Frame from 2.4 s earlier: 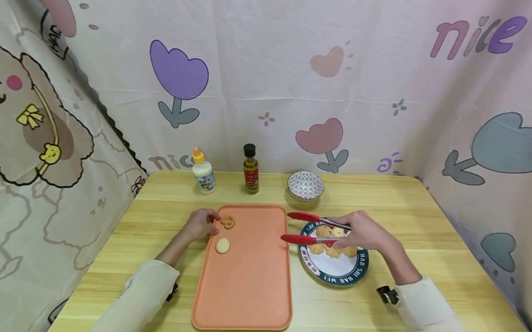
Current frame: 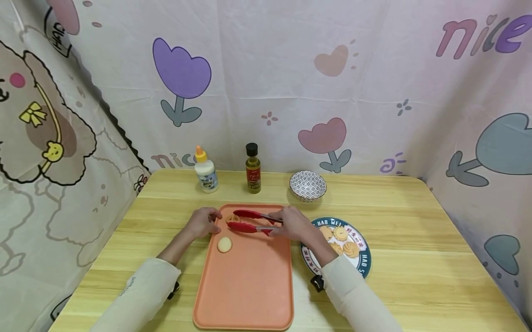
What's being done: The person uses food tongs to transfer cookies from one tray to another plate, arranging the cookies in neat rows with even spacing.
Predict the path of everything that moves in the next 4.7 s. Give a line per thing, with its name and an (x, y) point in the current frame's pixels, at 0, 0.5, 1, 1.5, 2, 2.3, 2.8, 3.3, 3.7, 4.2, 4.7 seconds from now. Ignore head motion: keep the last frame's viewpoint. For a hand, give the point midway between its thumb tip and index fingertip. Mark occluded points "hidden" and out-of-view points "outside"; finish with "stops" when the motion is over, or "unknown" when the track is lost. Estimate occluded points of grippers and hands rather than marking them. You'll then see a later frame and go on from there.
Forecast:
red-tipped metal food tongs: (258, 222) (272, 224) (297, 230) (324, 234) (347, 245) (358, 254) (367, 267) (369, 267) (357, 254) (328, 239) (292, 230)
brown pretzel-shaped cookie: (232, 219) (245, 220) (268, 223) (291, 227) (310, 238) (319, 247) (328, 262) (330, 265) stops
right hand: (263, 227) (278, 230) (305, 237) (333, 243) (357, 251) (369, 261) (378, 273) (380, 274) (367, 261) (338, 244) (300, 236)

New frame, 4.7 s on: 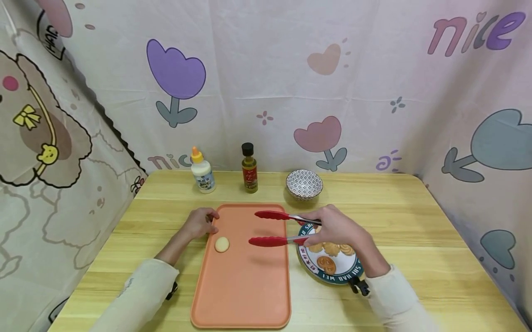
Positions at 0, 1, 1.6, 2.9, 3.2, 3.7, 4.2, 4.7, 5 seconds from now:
red-tipped metal food tongs: (288, 229) (249, 239) (248, 240) (286, 237) (302, 236) (330, 239) (359, 248) (374, 258) (379, 265)
pale smooth round cookie: (221, 243) (221, 243) (222, 242) (255, 237) (271, 234) (297, 237) (323, 245) (336, 253) (341, 259)
right hand: (296, 235) (254, 242) (253, 243) (292, 243) (309, 244) (341, 245) (371, 256) (388, 267) (391, 273)

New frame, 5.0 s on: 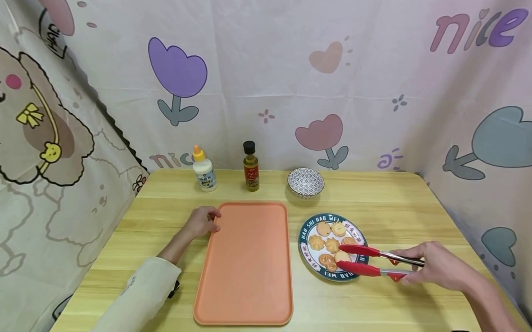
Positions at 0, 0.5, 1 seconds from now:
red-tipped metal food tongs: (381, 263) (383, 266) (378, 246)
right hand: (393, 271) (397, 275) (390, 257)

